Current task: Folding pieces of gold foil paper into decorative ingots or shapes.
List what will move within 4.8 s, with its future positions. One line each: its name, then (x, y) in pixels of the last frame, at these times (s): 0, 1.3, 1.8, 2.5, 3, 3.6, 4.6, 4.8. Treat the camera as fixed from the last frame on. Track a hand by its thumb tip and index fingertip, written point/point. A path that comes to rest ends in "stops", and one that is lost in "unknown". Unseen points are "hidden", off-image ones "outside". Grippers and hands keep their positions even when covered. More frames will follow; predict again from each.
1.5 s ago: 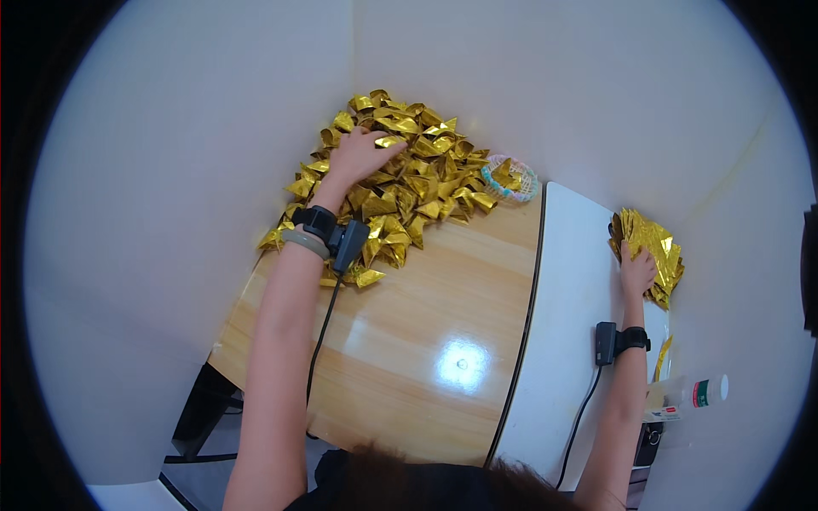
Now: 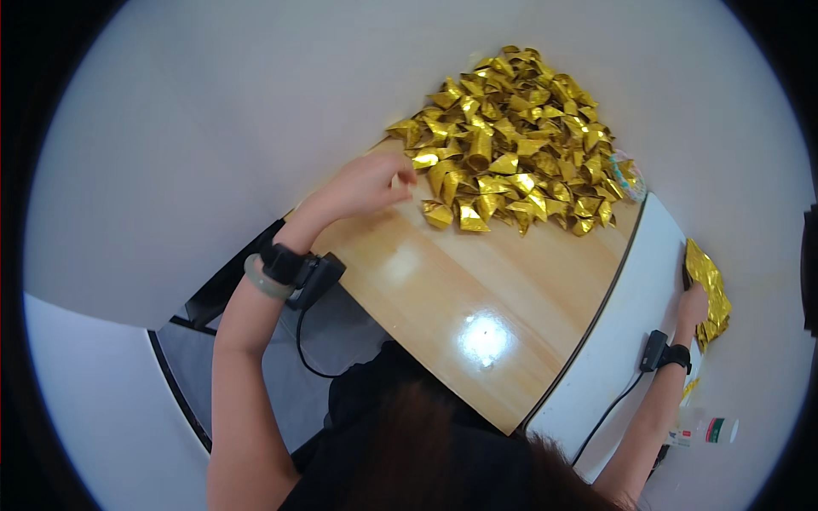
gold foil paper sheet: (707, 281) (612, 265) (634, 263) (584, 270) (592, 260) (573, 277) (569, 269) (575, 260)
left hand: (410, 207)/(418, 185) (566, 264)/(564, 239) (549, 247)/(568, 249) (534, 272)/(537, 257) (533, 258)/(558, 229) (516, 310)/(541, 284) (533, 281)/(537, 268) (533, 272)/(536, 262)
right hand: (692, 284)/(693, 289) (614, 272)/(634, 258) (629, 288)/(632, 263) (573, 316)/(576, 276) (584, 292)/(593, 270) (578, 311)/(582, 302) (559, 309)/(572, 282) (570, 292)/(581, 269)

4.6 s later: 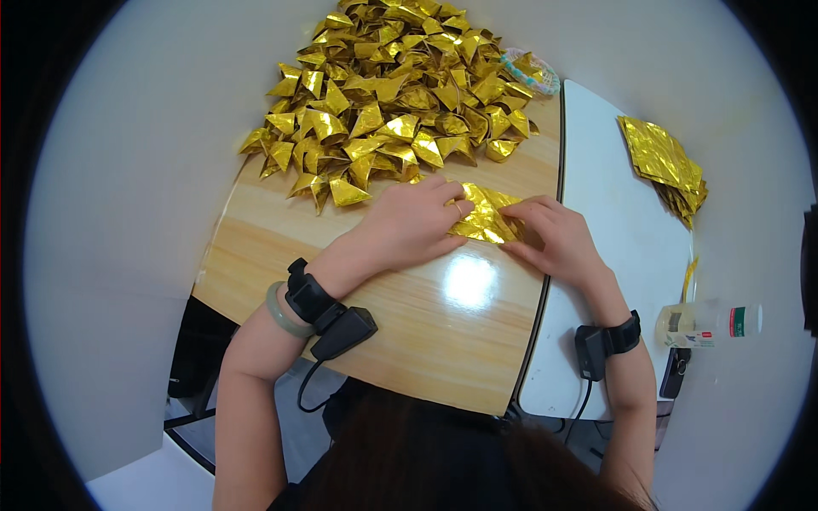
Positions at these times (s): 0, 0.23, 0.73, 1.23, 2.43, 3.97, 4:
gold foil paper sheet: (483, 215) (483, 202) (478, 222) (488, 228) (489, 212) (474, 231) (474, 231)
left hand: (461, 234)/(460, 217) (457, 224)/(456, 211) (444, 216)/(443, 180) (460, 251)/(468, 228) (449, 218)/(453, 203) (442, 245)/(442, 228) (442, 244)/(442, 228)
right hand: (507, 251)/(509, 214) (509, 230)/(510, 198) (523, 218)/(529, 186) (524, 223)/(527, 194) (522, 219)/(530, 210) (496, 261)/(504, 238) (496, 260)/(503, 239)

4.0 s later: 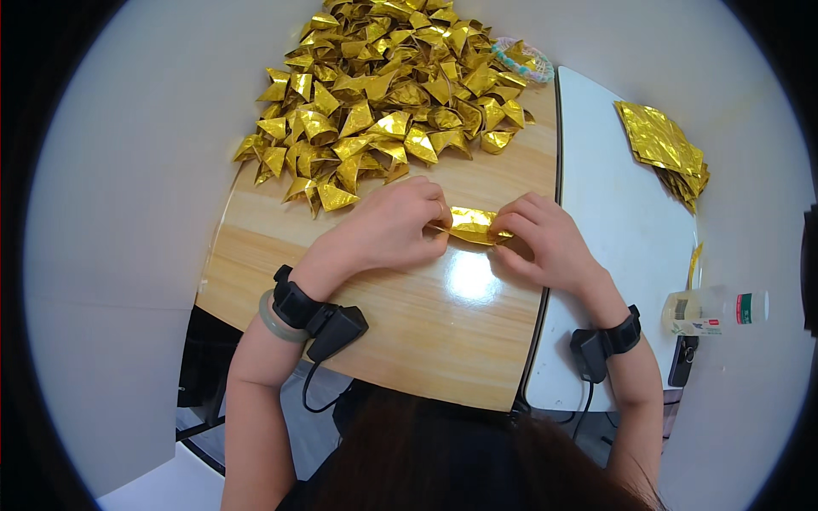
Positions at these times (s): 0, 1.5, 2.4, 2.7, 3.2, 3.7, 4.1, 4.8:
left hand: (440, 241)/(439, 225) (431, 224)/(435, 209) (431, 230)/(461, 235) (442, 232)/(474, 227) (452, 240)/(471, 214) (454, 205)/(464, 198) (461, 232)/(455, 223) (461, 222)/(468, 210)
right hand: (496, 255)/(503, 233) (488, 256)/(478, 224) (500, 250)/(486, 215) (527, 228)/(524, 204) (493, 236)/(495, 208) (495, 239)/(493, 221) (498, 226)/(502, 211) (502, 228)/(505, 200)

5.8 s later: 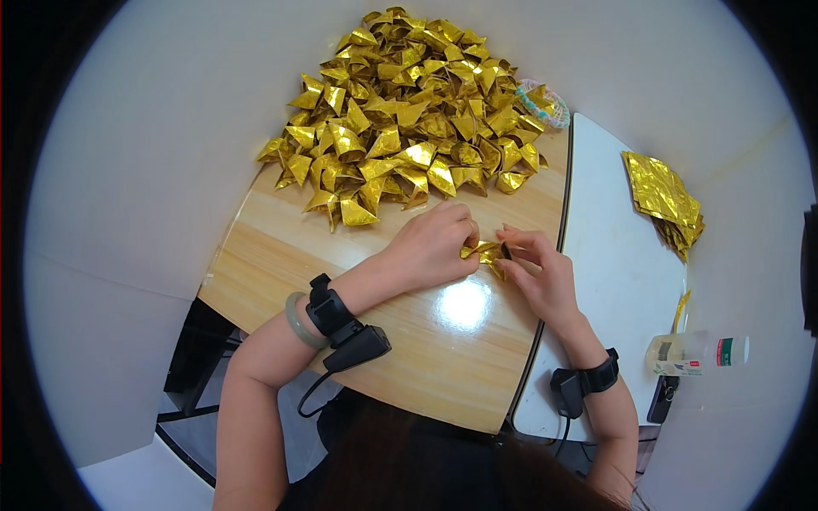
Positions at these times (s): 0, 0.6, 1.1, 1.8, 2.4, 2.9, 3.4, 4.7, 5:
gold foil paper sheet: (484, 254) (495, 249) (497, 246) (500, 251) (494, 268) (501, 268) (507, 253) (512, 244) (503, 238)
left hand: (472, 257)/(467, 246) (478, 251)/(475, 242) (491, 244)/(497, 235) (493, 261)/(499, 232) (491, 258)/(488, 255) (500, 247)/(497, 251) (488, 227)/(492, 222) (481, 242)/(469, 231) (488, 257)/(499, 228)
right hand: (500, 265)/(508, 232) (497, 257)/(509, 240) (504, 256)/(498, 246) (517, 250)/(504, 239) (514, 243)/(500, 243) (520, 245)/(505, 248) (525, 234)/(502, 236) (521, 266)/(521, 230) (529, 260)/(529, 222)

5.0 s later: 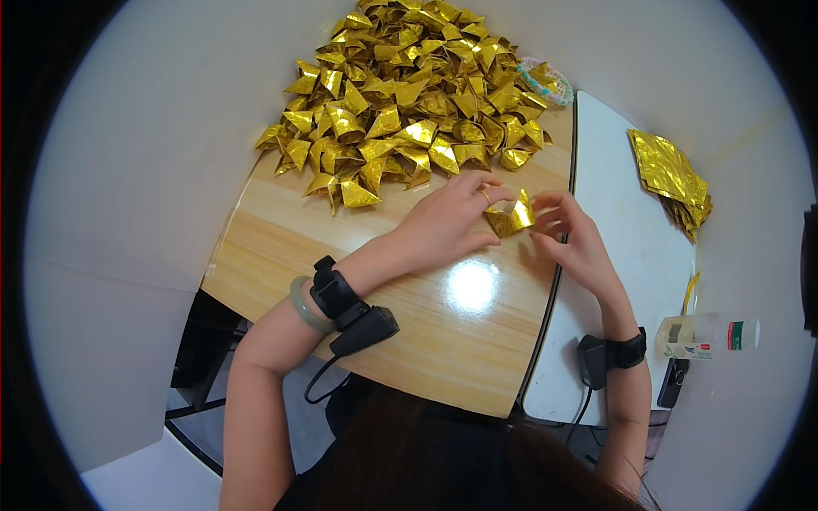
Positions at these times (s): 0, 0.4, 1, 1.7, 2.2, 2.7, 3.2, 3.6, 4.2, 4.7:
gold foil paper sheet: (510, 216) (508, 239) (498, 245) (499, 249) (495, 218) hidden hidden hidden hidden hidden
gold foil paper sheet: (668, 167) (668, 167) (668, 167) (668, 167) (668, 167) (667, 171) (590, 180) (509, 241) (500, 230) (502, 240)
left hand: (494, 235)/(506, 206) (488, 248)/(497, 240) (485, 259)/(489, 246) (477, 256)/(478, 247) (464, 214)/(474, 198) (471, 215)/(492, 185) (489, 239)/(506, 211) (471, 270)/(493, 225) (472, 235)/(473, 197) (472, 250)/(484, 226)
right hand: (537, 238)/(536, 200) (529, 244)/(532, 226) (516, 265)/(518, 252) (521, 263)/(521, 253) (522, 262)/(522, 224) (631, 188)/(661, 177) (631, 180)/(613, 191) (545, 217)/(563, 176) (523, 240)/(534, 199) (532, 270)/(525, 235)

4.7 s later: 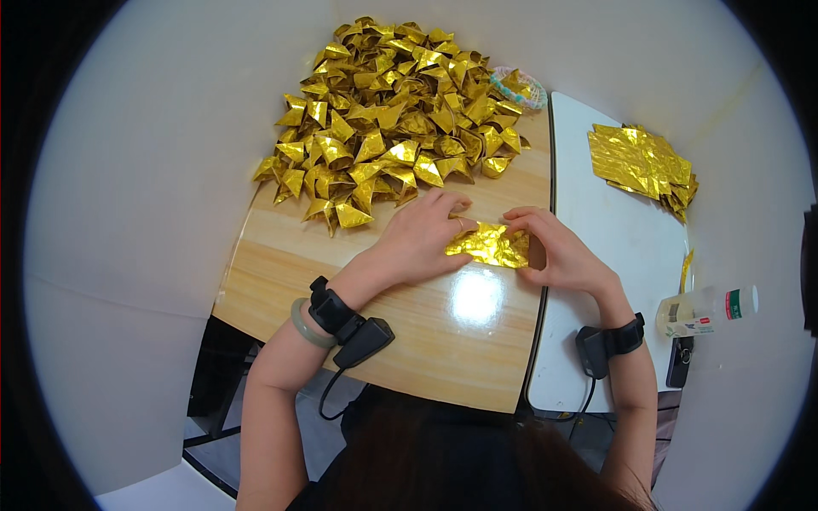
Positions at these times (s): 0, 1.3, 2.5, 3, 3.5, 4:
left hand: (464, 257)/(473, 233) (461, 240)/(466, 220) (462, 255)/(468, 236) (465, 247)/(465, 233) (466, 231)/(459, 226) (462, 237)/(481, 229)
right hand: (523, 270)/(513, 237) (508, 240)/(510, 219) (515, 260)/(515, 236) (511, 256)/(515, 242) (508, 245)/(513, 233) (505, 239)/(516, 231)

